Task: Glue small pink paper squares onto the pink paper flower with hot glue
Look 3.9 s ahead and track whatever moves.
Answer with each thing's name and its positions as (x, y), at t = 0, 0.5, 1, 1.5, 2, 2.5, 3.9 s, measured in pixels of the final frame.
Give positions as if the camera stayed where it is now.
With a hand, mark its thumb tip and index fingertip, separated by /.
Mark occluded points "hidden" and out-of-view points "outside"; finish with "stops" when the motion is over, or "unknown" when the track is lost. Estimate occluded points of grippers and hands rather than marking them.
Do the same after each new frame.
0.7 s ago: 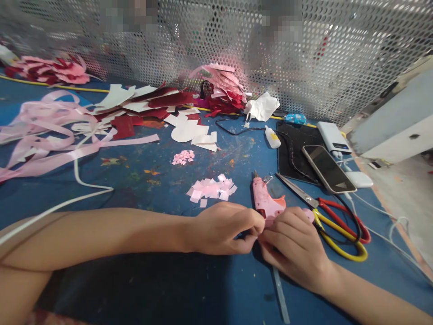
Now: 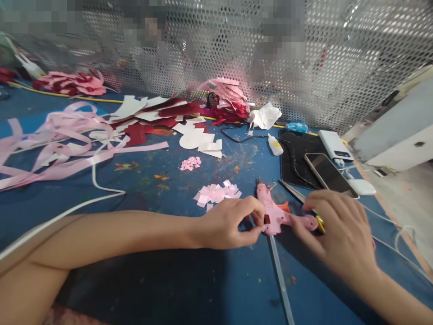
small folded pink paper piece: (263, 228) (254, 218) (190, 161) hidden hidden hidden hidden
left hand: (259, 228)/(263, 223) (247, 219)/(253, 215) (189, 162)/(189, 159) (187, 159)/(195, 154) (199, 170)/(206, 167) stops
right hand: (290, 217)/(301, 211) (298, 206)/(307, 186) (284, 215)/(283, 195) (285, 214)/(286, 194) (301, 196)/(312, 179) (300, 196)/(311, 179) (299, 201)/(291, 195)

